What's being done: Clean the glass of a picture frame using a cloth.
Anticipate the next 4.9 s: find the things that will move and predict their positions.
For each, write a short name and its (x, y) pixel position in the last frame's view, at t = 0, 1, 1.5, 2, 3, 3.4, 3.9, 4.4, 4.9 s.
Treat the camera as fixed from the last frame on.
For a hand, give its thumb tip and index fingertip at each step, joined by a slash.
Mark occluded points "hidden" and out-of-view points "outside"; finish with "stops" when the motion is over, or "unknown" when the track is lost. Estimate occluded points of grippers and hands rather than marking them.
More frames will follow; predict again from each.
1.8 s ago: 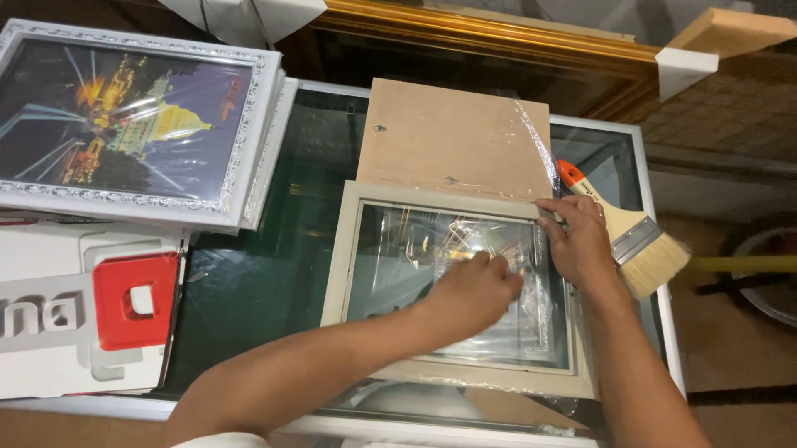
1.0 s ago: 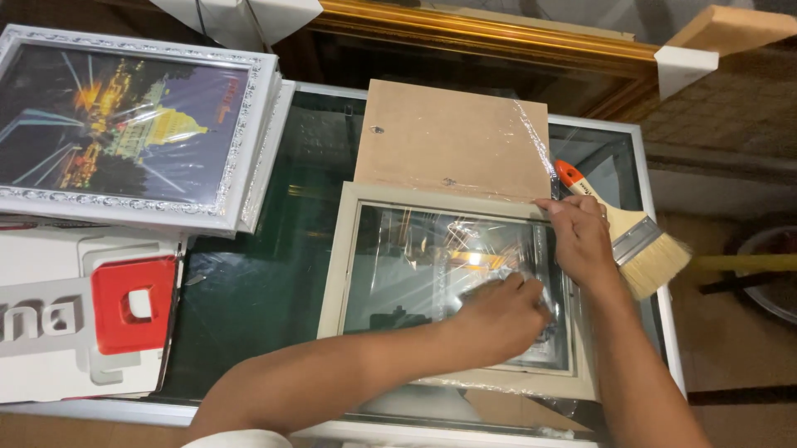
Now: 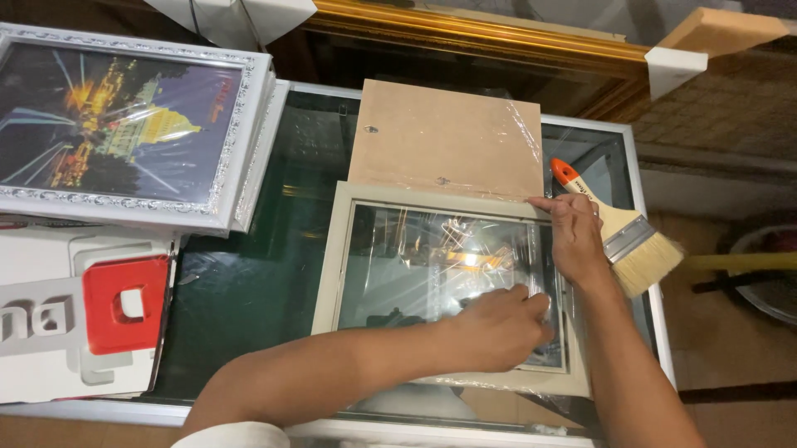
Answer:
small blue-grey cloth: (543, 331) (415, 316) (544, 289) (381, 276) (541, 263) (386, 258) (488, 250) (529, 235) (379, 234)
left hand: (526, 337)/(532, 334) (411, 321)/(419, 310) (538, 297)/(542, 283) (367, 289)/(385, 283) (527, 281)/(537, 274) (373, 270)/(389, 262) (479, 258)/(487, 247) (520, 247)/(520, 245) (376, 249)/(368, 232)

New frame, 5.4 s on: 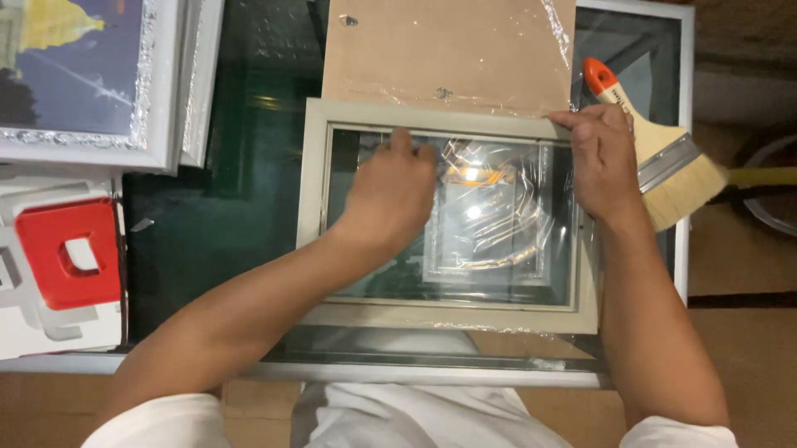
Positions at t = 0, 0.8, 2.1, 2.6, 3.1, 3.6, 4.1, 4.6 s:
small blue-grey cloth: (421, 152) hidden (563, 173) (373, 171) (419, 191) (460, 210) (434, 187) (577, 173)
cream picture frame with glass: (448, 217) (445, 245) stops
left hand: (422, 176)/(414, 163) (544, 199)/(543, 195) (540, 197)/(539, 191) (370, 193)/(357, 175) (544, 205)/(539, 197) (435, 224)/(442, 202) (421, 200)/(421, 183) (564, 194)/(563, 186)
right hand: (585, 124)/(549, 112) (576, 148)/(551, 148) (593, 145)/(556, 146) (586, 146)/(555, 144) (590, 143)/(555, 142) (570, 154)/(555, 142) (577, 148)/(554, 141) (595, 140)/(560, 145)

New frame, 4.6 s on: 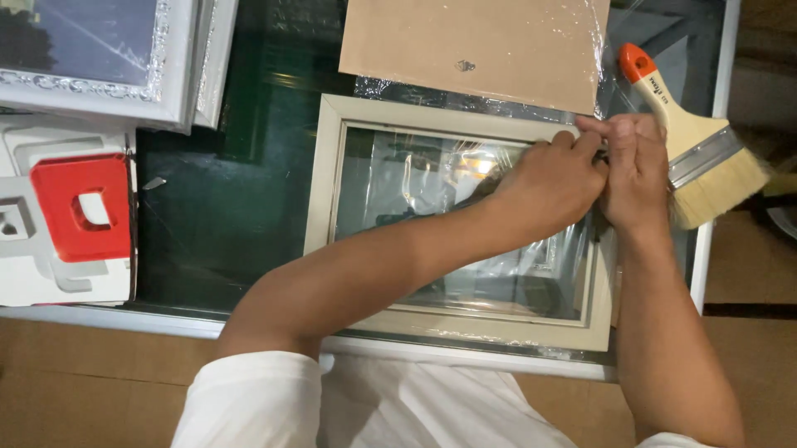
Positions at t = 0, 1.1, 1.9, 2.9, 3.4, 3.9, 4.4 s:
small blue-grey cloth: (600, 157) (588, 204) (511, 303) (493, 164) (458, 152) (418, 206) (389, 262)
left hand: (584, 178)/(584, 169) (569, 218)/(571, 210) (489, 301)/(496, 293) (478, 179)/(480, 165) (443, 158)/(449, 148) (404, 205)/(407, 200) (374, 269)/(383, 257)
right hand: (622, 122)/(584, 127) (632, 120)/(602, 125) (623, 118)/(578, 111) (619, 123)/(580, 113) (618, 123)/(580, 113) (581, 137)/(576, 117) (579, 137)/(576, 117)

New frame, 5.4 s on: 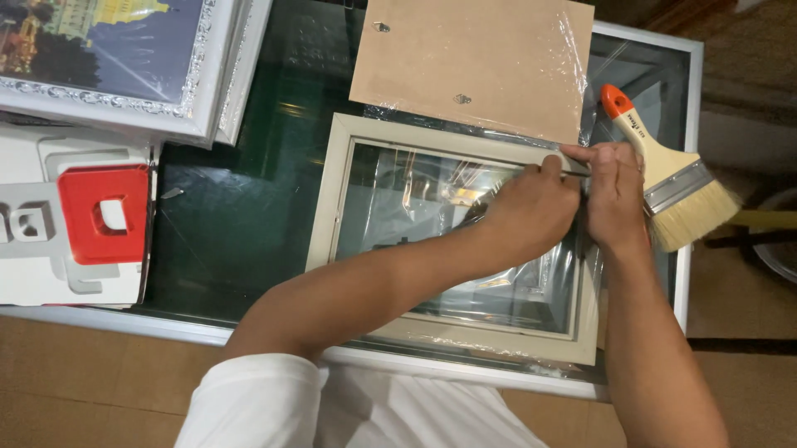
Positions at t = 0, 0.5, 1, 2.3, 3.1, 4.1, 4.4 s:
small blue-grey cloth: hidden hidden hidden (466, 214) (573, 256) (435, 279) (560, 286)
left hand: (557, 198)/(554, 189) (372, 184)/(369, 175) (563, 221)/(566, 219) (461, 238)/(467, 237) (578, 281)/(577, 261) (419, 273)/(434, 275) (540, 280)/(549, 285)

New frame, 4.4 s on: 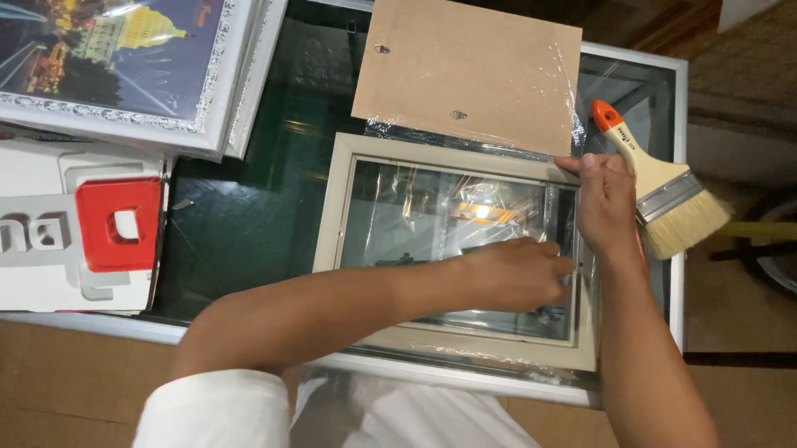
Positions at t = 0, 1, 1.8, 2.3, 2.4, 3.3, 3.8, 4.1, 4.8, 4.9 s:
small blue-grey cloth: (558, 294) (504, 245) (383, 193) (542, 175) (560, 173) (570, 251) (552, 253) (501, 311) (486, 303) (483, 320)
left hand: (539, 288)/(547, 292) (505, 216)/(499, 233) (360, 181)/(374, 193) (532, 195)/(535, 195) (554, 192)/(555, 191) (553, 258)/(551, 254) (530, 246)/(532, 249) (477, 299)/(477, 306) (462, 295)/(470, 301) (446, 324)/(467, 320)
right hand: (590, 157)/(558, 154) (589, 159)/(560, 155) (591, 160)/(558, 157) (598, 159)/(562, 155) (596, 159)/(563, 157) (594, 158)/(558, 156) (592, 159)/(556, 157) (592, 159)/(558, 157) (571, 165)/(562, 157) (563, 176)/(562, 164)

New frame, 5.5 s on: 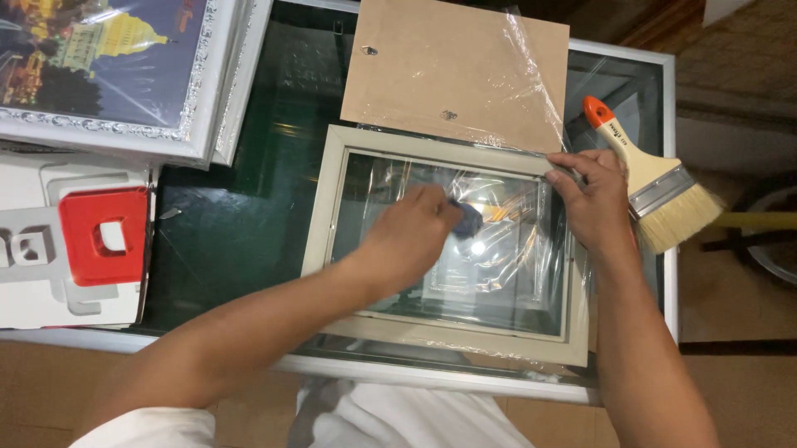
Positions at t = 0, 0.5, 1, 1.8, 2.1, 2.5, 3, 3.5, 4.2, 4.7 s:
small blue-grey cloth: (463, 220) (457, 225) (440, 282) (408, 251) (397, 257) (399, 169) (373, 283) (542, 278) (456, 273) (475, 253)
left hand: (440, 218)/(448, 218) (429, 230)/(443, 225) (418, 278)/(425, 279) (382, 255)/(402, 241) (368, 259)/(388, 247) (374, 173)/(388, 159) (350, 278)/(367, 280) (526, 274)/(534, 275) (437, 269)/(456, 271) (455, 252)/(474, 252)

